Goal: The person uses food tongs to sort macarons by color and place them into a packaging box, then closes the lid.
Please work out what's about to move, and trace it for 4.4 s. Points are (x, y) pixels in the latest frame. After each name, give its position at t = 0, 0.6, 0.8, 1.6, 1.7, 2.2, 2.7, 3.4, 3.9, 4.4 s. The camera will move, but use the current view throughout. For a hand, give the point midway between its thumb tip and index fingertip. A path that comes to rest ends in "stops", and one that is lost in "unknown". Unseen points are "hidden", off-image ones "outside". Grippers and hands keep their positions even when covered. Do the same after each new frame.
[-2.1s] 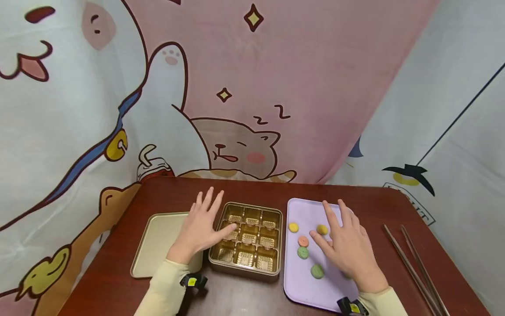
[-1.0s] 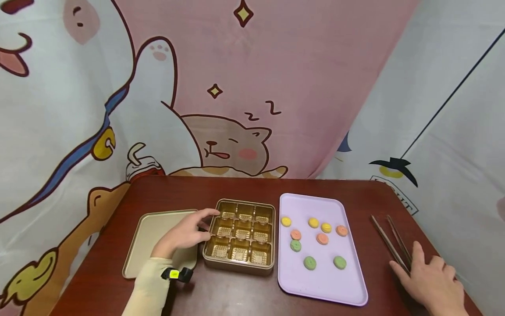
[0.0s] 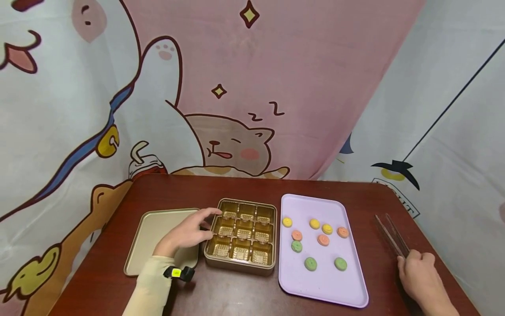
metal food tongs: (402, 250) (385, 247) (382, 250) (374, 254) (374, 254) (371, 255) (372, 255) (373, 257) (368, 254) (344, 249)
pink macaron: (342, 233) (342, 233) (342, 233) (342, 233) (342, 233) (341, 233) (341, 233) (341, 233) (337, 226) (317, 219)
right hand: (417, 263) (397, 253) (394, 256) (385, 258) (385, 259) (384, 261) (384, 261) (383, 263) (381, 257) (362, 247)

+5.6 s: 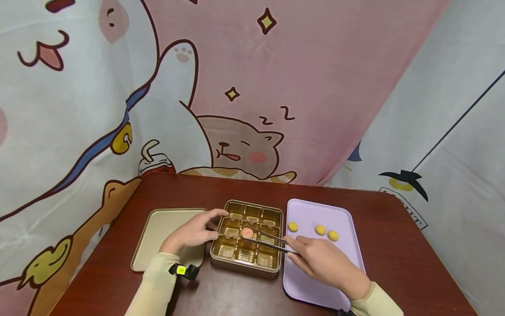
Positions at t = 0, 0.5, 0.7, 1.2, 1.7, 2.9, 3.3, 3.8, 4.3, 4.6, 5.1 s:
metal food tongs: (280, 245) (266, 250) (266, 251) (266, 251) (275, 246) (320, 245) (332, 250) (337, 255) stops
pink macaron: (247, 233) (229, 241) (228, 253) stops
right hand: (292, 249) (275, 255) (273, 253) (274, 254) (285, 250) (331, 249) (342, 256) (345, 263) stops

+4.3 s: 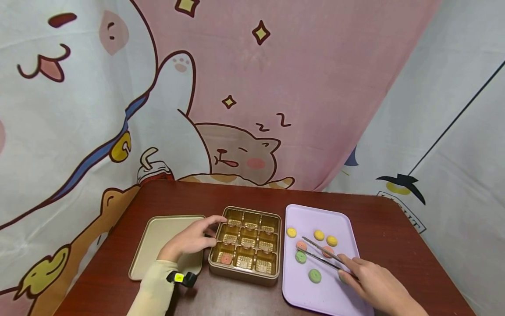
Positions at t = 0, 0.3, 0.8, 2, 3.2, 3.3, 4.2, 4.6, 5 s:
metal food tongs: (335, 261) (334, 261) (333, 262) (332, 260) (304, 250) (299, 250) (268, 245) stops
pink macaron: (301, 246) (301, 246) (302, 245) (300, 241) (271, 233) (266, 233) (235, 231) (232, 233) (228, 239)
right hand: (344, 270) (344, 271) (343, 271) (342, 267) (313, 256) (308, 256) (278, 250) (275, 246) (277, 245)

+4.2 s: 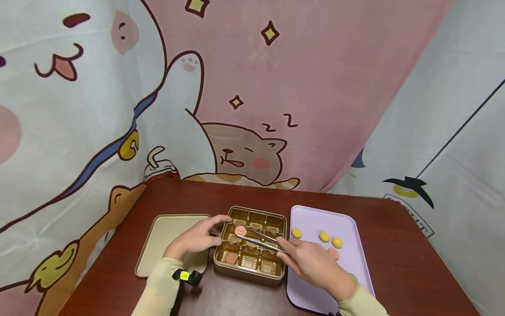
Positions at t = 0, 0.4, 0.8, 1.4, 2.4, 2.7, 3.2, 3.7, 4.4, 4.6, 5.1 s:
metal food tongs: (273, 245) (271, 243) (272, 243) (279, 243) (314, 248) (325, 251) (342, 259) (355, 265) (366, 273) stops
pink macaron: (241, 231) (237, 233) (233, 238) stops
right hand: (283, 250) (280, 247) (283, 246) (289, 247) (325, 252) (335, 256) (351, 266) (364, 274) (377, 282) stops

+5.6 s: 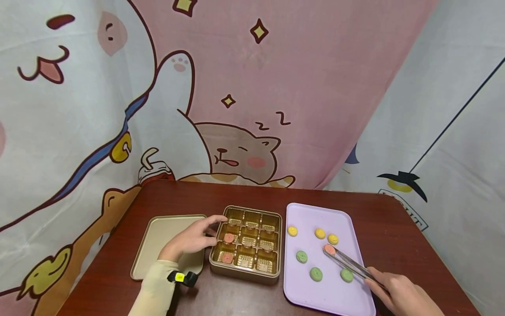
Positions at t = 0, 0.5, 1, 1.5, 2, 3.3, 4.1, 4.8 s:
metal food tongs: (362, 270) (360, 269) (358, 264) (345, 254) (322, 244) (276, 224) (271, 221) (283, 221)
pink macaron: (329, 249) (327, 248) (325, 240) (312, 231) (289, 223) (246, 211) (233, 222) (233, 222)
right hand: (371, 279) (372, 279) (368, 273) (353, 263) (331, 249) (285, 230) (280, 226) (293, 229)

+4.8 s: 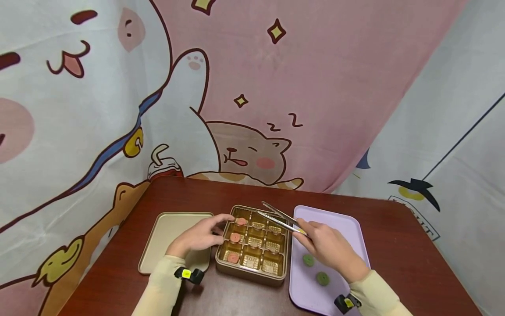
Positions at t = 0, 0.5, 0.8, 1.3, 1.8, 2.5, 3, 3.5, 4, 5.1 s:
metal food tongs: (291, 223) (318, 228) (331, 235) (334, 243) (331, 249) (330, 251) (330, 251) (330, 251) (330, 252) (328, 247)
right hand: (301, 231) (327, 235) (340, 242) (343, 251) (341, 255) (339, 257) stops

